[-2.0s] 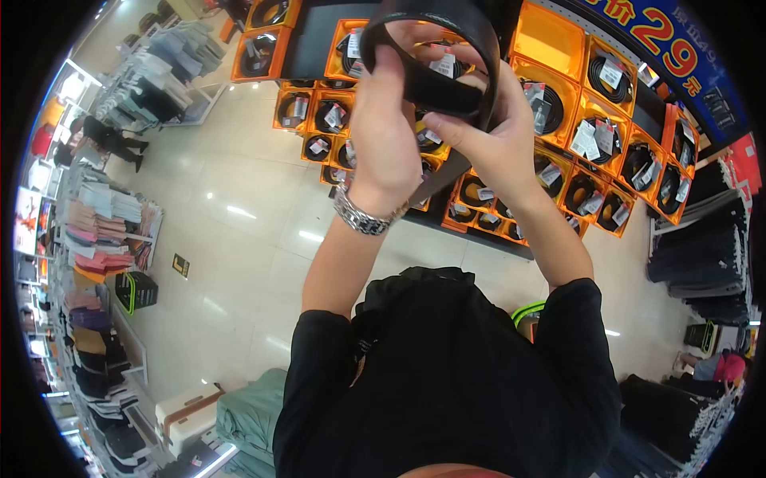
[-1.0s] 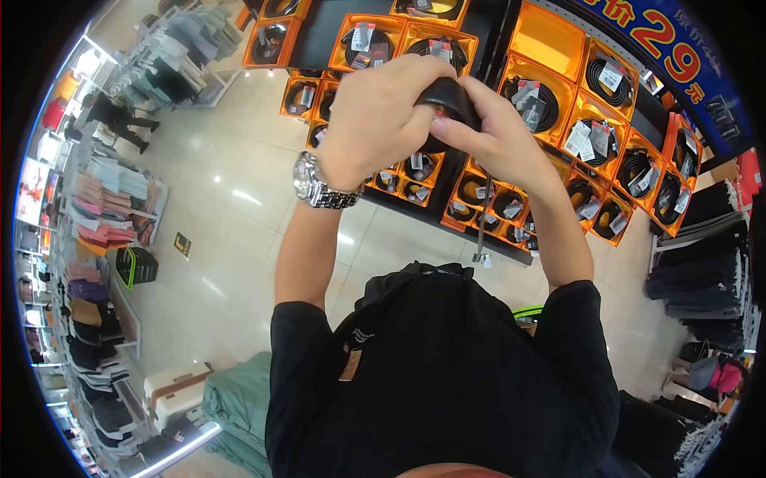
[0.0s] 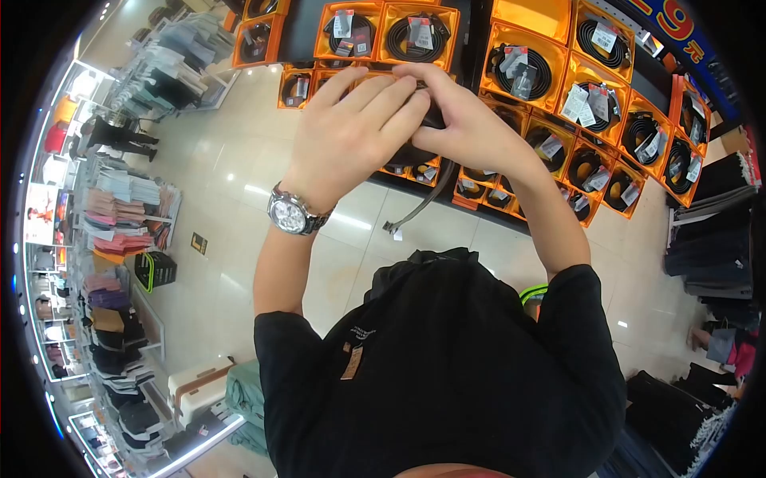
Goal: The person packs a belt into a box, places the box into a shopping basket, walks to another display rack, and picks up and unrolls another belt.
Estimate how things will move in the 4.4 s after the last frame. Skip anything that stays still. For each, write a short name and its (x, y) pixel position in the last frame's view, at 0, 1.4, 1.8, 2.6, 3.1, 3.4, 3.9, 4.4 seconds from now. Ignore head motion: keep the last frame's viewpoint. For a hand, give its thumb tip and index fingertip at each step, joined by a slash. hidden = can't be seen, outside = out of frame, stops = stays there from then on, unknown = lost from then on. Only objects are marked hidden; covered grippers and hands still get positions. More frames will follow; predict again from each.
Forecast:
black leather belt: (416, 125) (417, 121) (425, 136) (423, 132) (437, 143) (424, 139) (426, 136) (443, 137)
left hand: (392, 112)/(423, 90) (396, 113)/(397, 87) (413, 131)/(423, 109) (409, 128)/(415, 106) (424, 150)/(444, 123) (408, 145)/(423, 113) (415, 138)/(426, 114) (428, 132)/(441, 109)
right hand: (411, 130)/(404, 71) (421, 143)/(427, 114) (414, 143)/(425, 102) (415, 152)/(435, 116) (437, 156)/(435, 126) (420, 155)/(425, 118) (430, 144)/(426, 118) (450, 143)/(450, 118)

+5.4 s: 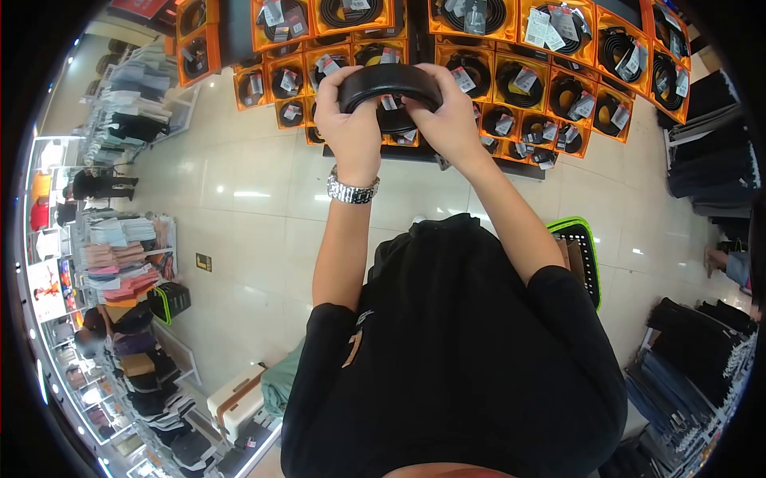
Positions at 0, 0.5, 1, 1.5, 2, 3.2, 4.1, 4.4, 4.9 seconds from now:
black leather belt: (389, 96) (405, 108) (419, 99) (429, 91) (447, 99) (478, 93) (499, 113) (512, 101) (476, 87)
left hand: (370, 91)/(358, 69) (393, 111)/(405, 80) (410, 102)/(412, 66) (422, 92)/(409, 69) (436, 97)/(427, 72) (452, 92)/(434, 73) (502, 78)/(529, 61) (491, 84)/(514, 56) (470, 56)/(465, 10)
right hand: (406, 100)/(414, 73) (411, 112)/(406, 83) (425, 105)/(420, 80) (449, 94)/(450, 75) (462, 107)/(460, 84) (506, 119)/(532, 88) (505, 98)/(525, 70) (516, 99)/(531, 61) (521, 69)/(499, 61)

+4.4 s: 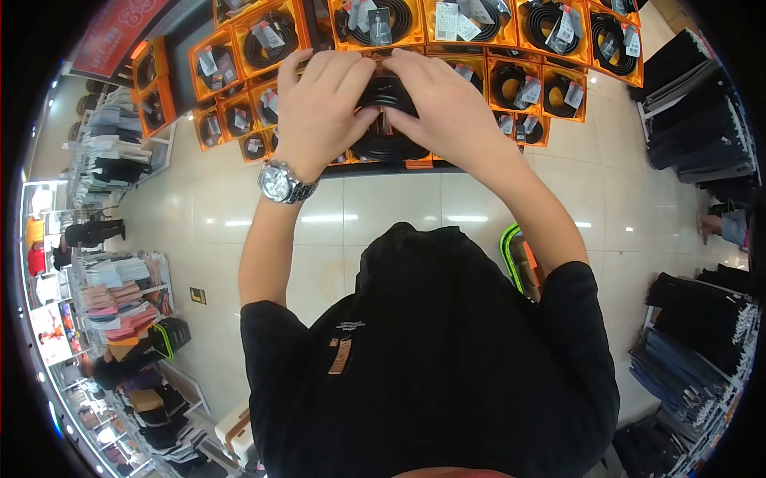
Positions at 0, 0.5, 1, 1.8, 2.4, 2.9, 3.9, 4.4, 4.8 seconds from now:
black leather belt: (385, 114) (348, 110) (314, 131) (292, 137) (318, 111) (327, 106) (307, 104) (293, 115) (272, 123)
left hand: (367, 102)/(374, 68) (310, 90)/(292, 49) (272, 117)/(251, 72) (276, 115)/(261, 80) (298, 93)/(296, 60) (304, 97)/(304, 56) (261, 102)/(275, 96) (254, 120)/(273, 108) (220, 147)/(257, 112)
right hand: (392, 110)/(394, 65) (407, 74)/(390, 71) (337, 94)/(309, 98) (312, 131)/(291, 111) (343, 117)/(321, 90) (335, 127)/(327, 86) (308, 139)/(305, 92) (305, 157)/(282, 121) (315, 182)/(283, 146)

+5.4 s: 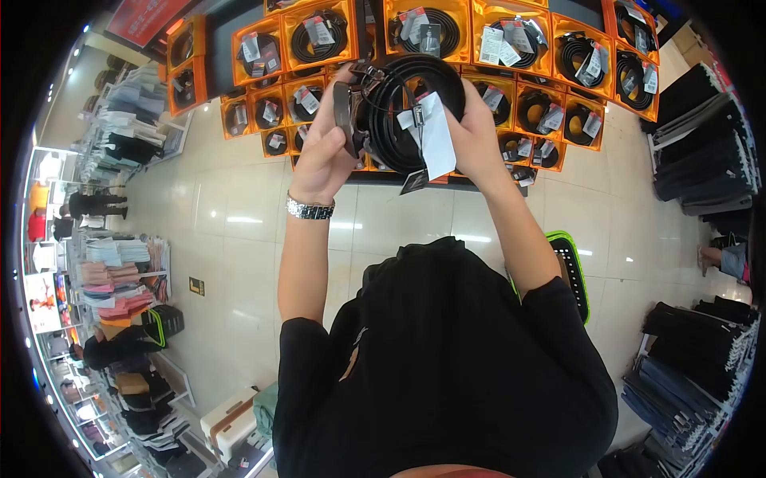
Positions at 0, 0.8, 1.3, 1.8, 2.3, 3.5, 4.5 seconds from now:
black leather belt: (405, 114) (449, 21) outside outside outside outside outside
left hand: (339, 134)/(361, 81) (420, 38)/(392, 20) outside outside outside outside outside
right hand: (431, 103)/(433, 86) (476, 6)/outside outside outside outside outside outside

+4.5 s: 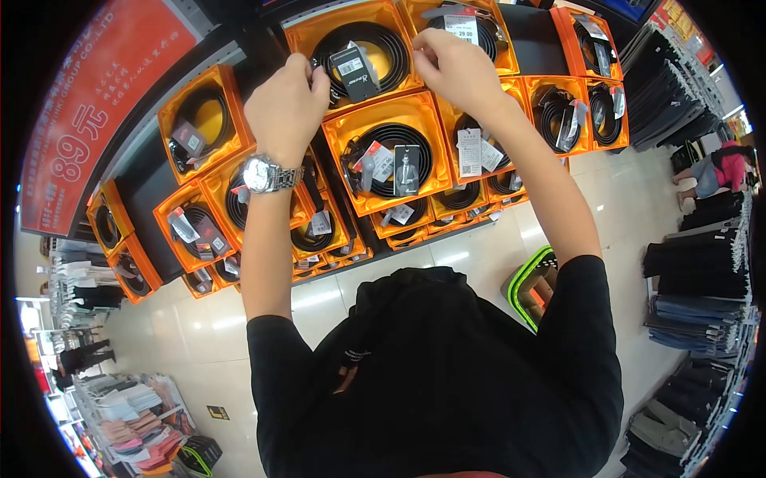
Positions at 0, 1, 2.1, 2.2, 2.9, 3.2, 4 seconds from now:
black leather belt: (359, 63) (361, 60) (359, 82) (356, 85) (337, 111) (361, 251) hidden
orange satin-lined box base: (353, 57) (361, 57) (364, 79) (361, 81) (336, 110) (352, 223) (514, 338)
orange box lid with black lettering: hidden hidden (387, 145) (387, 145) (434, 123) (522, 184) (580, 375)
left hand: (319, 72)/(306, 76) (307, 80)/(300, 101) (257, 114)/(321, 113) (283, 112)/(317, 113) (249, 169)/(279, 145) (274, 317)/(292, 267) (531, 379)/(523, 346)
right hand: (416, 54)/(418, 49) (420, 36)/(428, 34) (436, 51)/(432, 48) (431, 55)/(429, 47) (437, 141)/(443, 125) (545, 220)/(570, 202) (602, 384)/(601, 366)

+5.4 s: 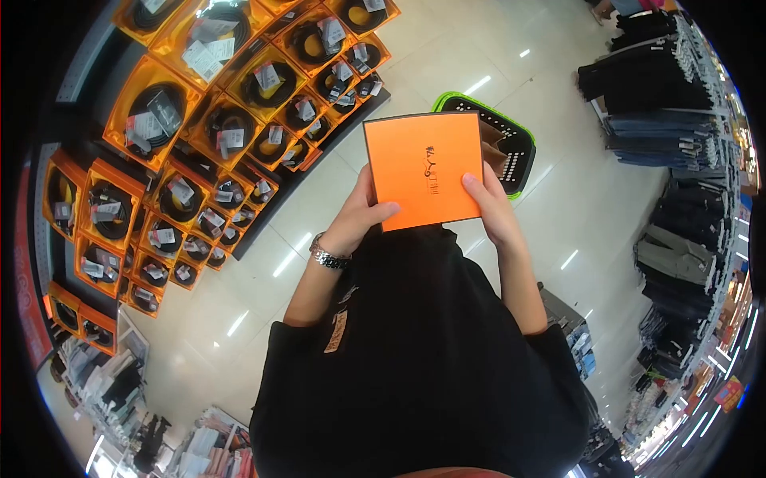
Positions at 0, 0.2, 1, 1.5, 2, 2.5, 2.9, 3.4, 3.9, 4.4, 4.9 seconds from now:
orange satin-lined box base: (421, 171) (422, 172) (409, 182) (415, 164) (511, 145) (504, 125) (471, 116) (461, 130) (464, 122) hidden hidden
orange box lid with black lettering: (425, 170) (426, 171) (411, 197) (417, 167) (507, 151) (503, 128) (471, 118) (460, 132) (463, 124) hidden hidden
left hand: (399, 205)/(391, 159) (400, 207)/(387, 161) (392, 222)/(385, 188) (395, 182)/(393, 165) (499, 161)/(493, 158) (510, 208)/(510, 205) (500, 201)/(501, 198) (486, 193)/(488, 188) (484, 200)/(486, 196) (404, 273)/(403, 272) (403, 356)/(406, 354)
right hand: (467, 173)/(463, 153) (465, 179)/(466, 155) (444, 194)/(445, 172) (457, 184)/(453, 168) (524, 159)/(522, 153) (509, 141)/(514, 130) (477, 129)/(480, 119) (460, 134)/(464, 124) (481, 132)/(481, 132) (464, 202)/(466, 207) (392, 239)/(394, 237)

